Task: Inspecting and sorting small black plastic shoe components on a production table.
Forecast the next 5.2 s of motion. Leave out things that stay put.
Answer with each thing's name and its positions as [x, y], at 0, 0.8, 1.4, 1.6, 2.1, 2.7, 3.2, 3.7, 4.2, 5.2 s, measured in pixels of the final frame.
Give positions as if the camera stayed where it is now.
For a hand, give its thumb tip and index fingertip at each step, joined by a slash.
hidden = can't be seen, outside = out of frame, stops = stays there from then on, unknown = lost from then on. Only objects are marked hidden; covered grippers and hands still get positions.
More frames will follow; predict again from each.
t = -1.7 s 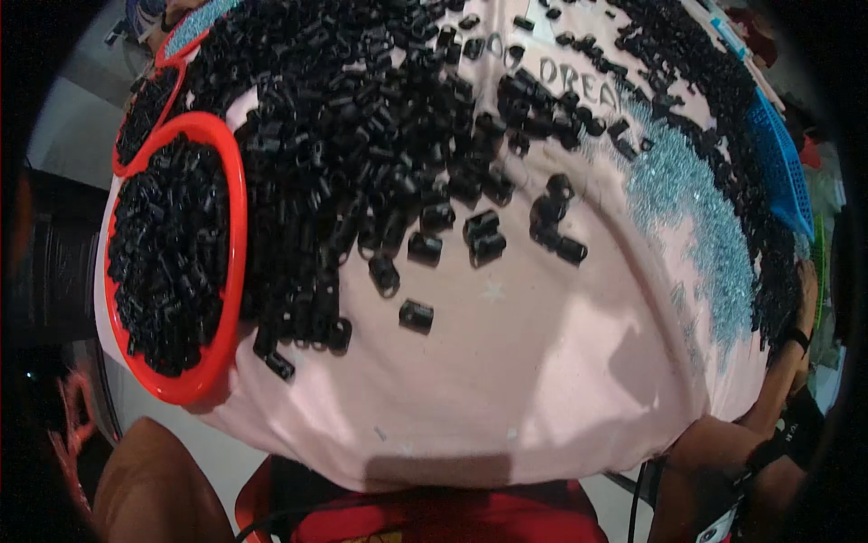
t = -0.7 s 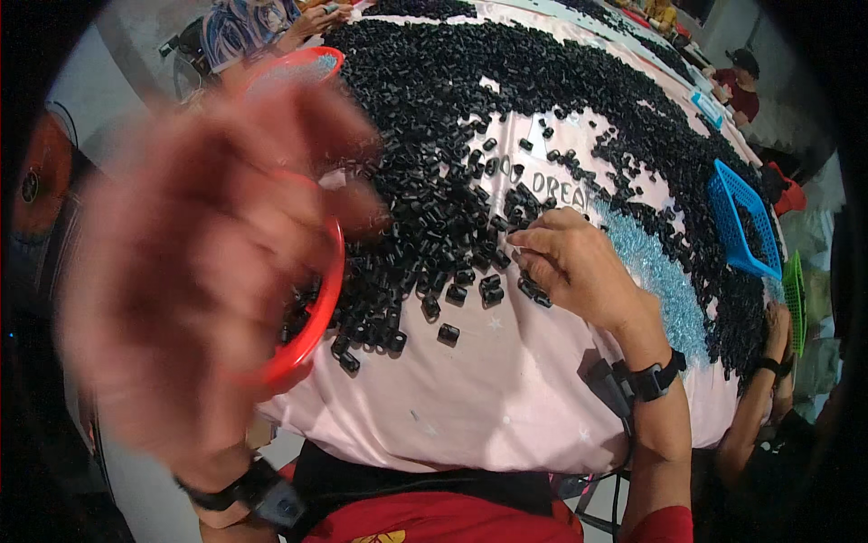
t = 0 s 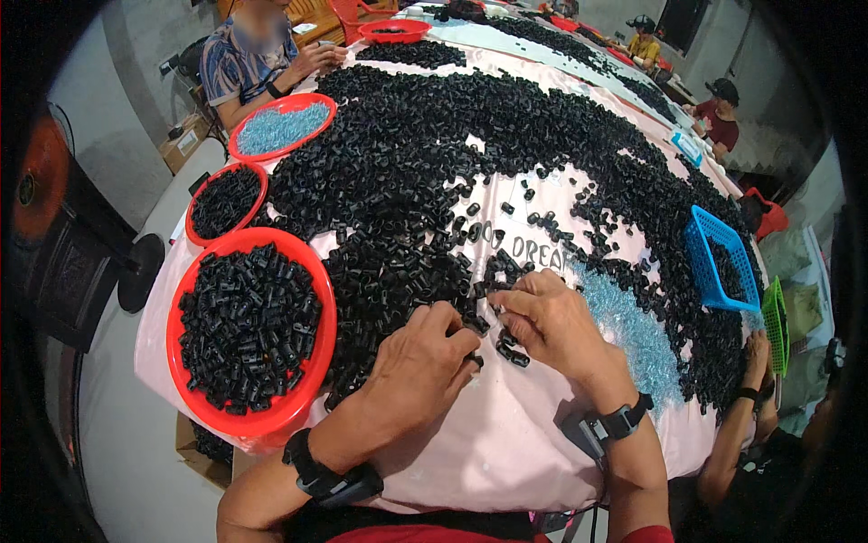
small black plastic cylinder: hidden hidden hidden hidden hidden hidden hidden [506, 316] [484, 335] [489, 328]
tiny metal spring: hidden hidden hidden hidden [526, 319] [520, 301] [531, 301] [533, 293] [509, 315] [500, 318]
left hand: [470, 367]/[472, 343] [482, 347]/[488, 326] [475, 336]/[483, 318] [475, 347]/[484, 329] [531, 327]/[528, 317] [511, 305]/[511, 322] [497, 324]/[501, 305] [511, 326]/[510, 305] [471, 324]/[495, 319] [478, 329]/[496, 322]
right hand: [511, 317]/[499, 300] [550, 313]/[547, 303] [547, 314]/[543, 303] [554, 311]/[548, 302] [536, 318]/[531, 316] [533, 306]/[531, 299] [545, 308]/[536, 296] [549, 302]/[540, 289] [522, 325]/[516, 309] [526, 330]/[510, 307]

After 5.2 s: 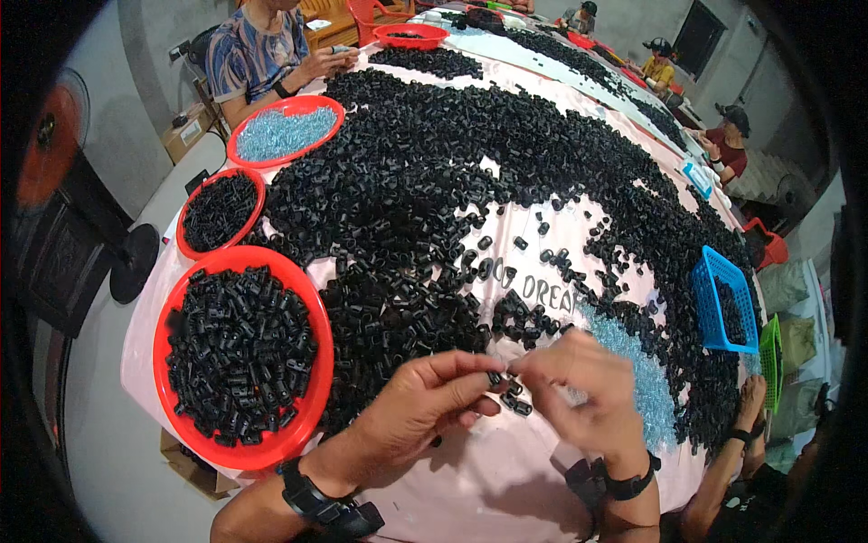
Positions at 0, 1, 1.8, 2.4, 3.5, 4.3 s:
right hand: [533, 384]/[519, 363] [509, 377]/[503, 361] [508, 378]/[506, 362] [507, 391]/[502, 374] [501, 389]/[495, 358] [488, 392]/[491, 349]

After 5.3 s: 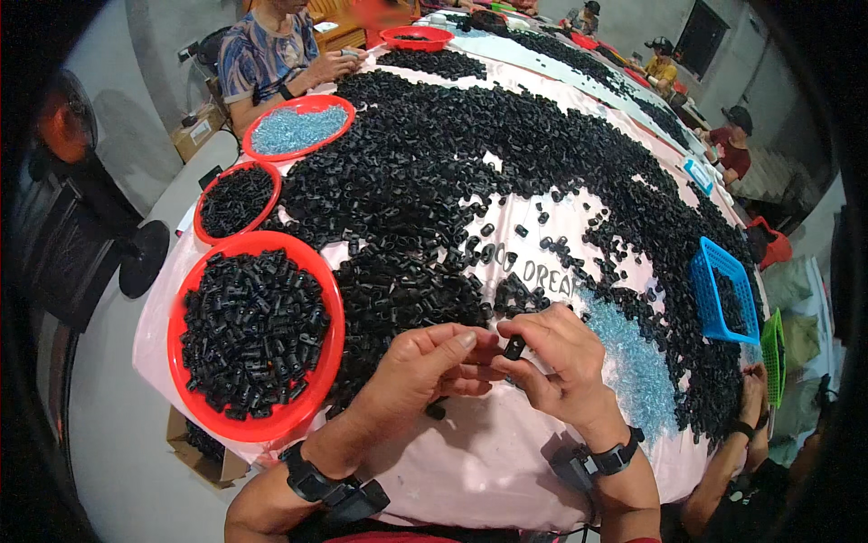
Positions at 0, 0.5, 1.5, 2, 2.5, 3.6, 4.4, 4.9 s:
left hand: [470, 330]/[495, 341] [334, 307]/[376, 319] outside unknown
right hand: [496, 364]/[507, 324] [480, 403]/[475, 363] [549, 329]/[546, 316] [545, 329]/[536, 314] [527, 338]/[520, 323] [544, 339]/[540, 325] stops

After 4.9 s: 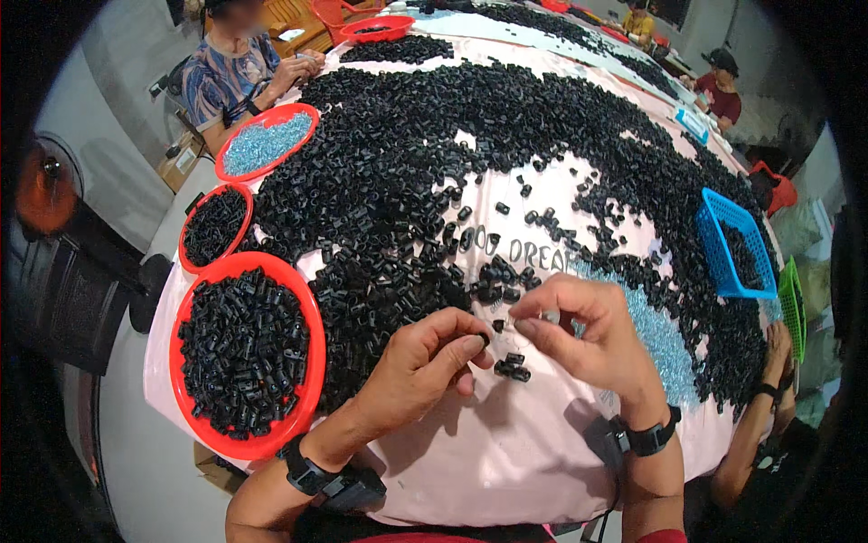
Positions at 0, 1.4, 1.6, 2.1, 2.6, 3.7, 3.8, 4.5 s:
small black plastic insert cap: [498, 326] [498, 326] [498, 326] [507, 316] [491, 328] [492, 338] [492, 339] [488, 347]
tiny metal spring: [514, 320] [483, 336] hidden hidden hidden hidden hidden hidden
left hand: [477, 341]/[487, 338] [476, 345]/[498, 339] [468, 335]/[490, 329] [473, 338]/[489, 327] [478, 341]/[492, 330] [476, 349]/[487, 339] [477, 350]/[487, 339] [480, 359]/[486, 350]
right hand: [529, 328]/[520, 316] [525, 344]/[491, 325] [523, 331]/[510, 314] [520, 333]/[507, 308] [510, 333]/[496, 316] [507, 342]/[496, 330] [507, 342]/[496, 331] [508, 356]/[495, 340]

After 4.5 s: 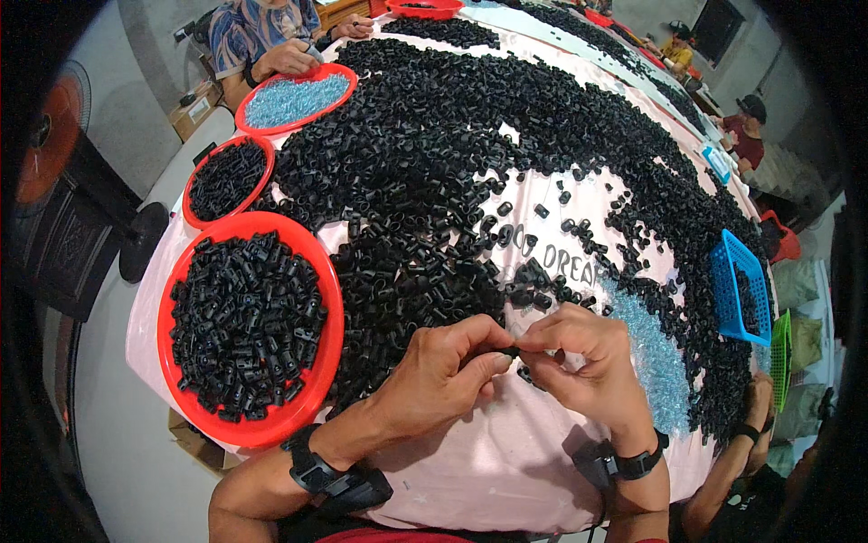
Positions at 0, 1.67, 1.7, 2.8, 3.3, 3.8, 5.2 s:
left hand: [504, 362]/[509, 354] [508, 333]/[517, 345] [508, 334]/[517, 346] [509, 339]/[533, 368] [512, 336]/[536, 360] [507, 344]/[531, 367] [495, 372]/[511, 372]
right hand: [534, 363]/[525, 346] [517, 368]/[518, 323] [516, 369]/[517, 323] [499, 374]/[510, 327] [502, 370]/[509, 321] [499, 371]/[507, 331] [496, 391]/[503, 344]

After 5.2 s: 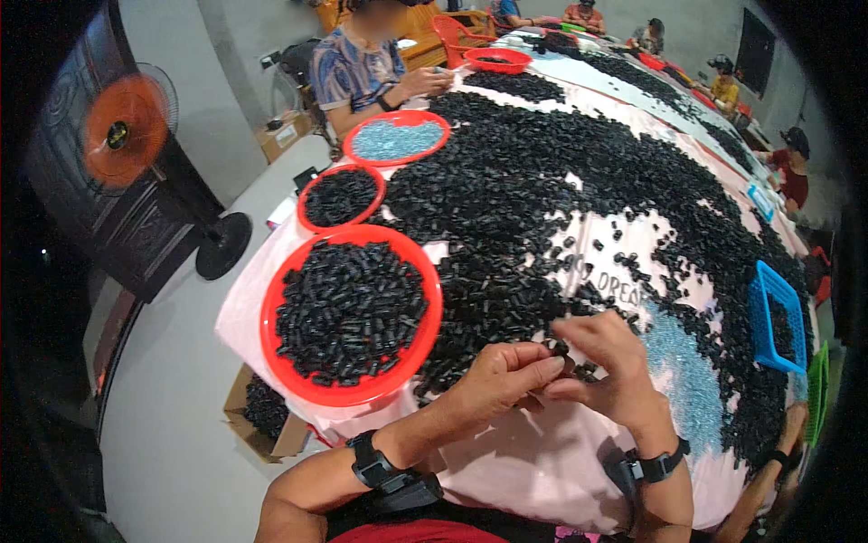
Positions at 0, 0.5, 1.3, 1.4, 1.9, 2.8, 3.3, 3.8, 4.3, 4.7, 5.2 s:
small black plastic cylinder: hidden hidden hidden hidden hidden hidden [568, 355] [557, 344] [556, 331] [562, 330] [562, 337]
tiny metal spring: hidden hidden hidden hidden hidden hidden hidden [584, 342] [577, 335] [571, 336] [569, 327]
left hand: [553, 357]/[565, 366] [355, 284]/[348, 265] [478, 360]/[480, 349] [481, 376]/[490, 355] [526, 378]/[545, 349] [533, 368]/[543, 352] [557, 363]/[568, 344] [552, 356]/[551, 344] [555, 329]/[566, 321] [553, 324]/[565, 317] [557, 334]/[568, 331]
right hand: [552, 378]/[560, 334] [546, 372]/[534, 350] [584, 373]/[586, 368] [583, 364]/[581, 355] [608, 350]/[603, 344] [595, 339]/[588, 320] [585, 342]/[584, 328] [595, 350]/[599, 336] [587, 349]/[587, 333] [581, 351]/[580, 331] [588, 353]/[575, 320]

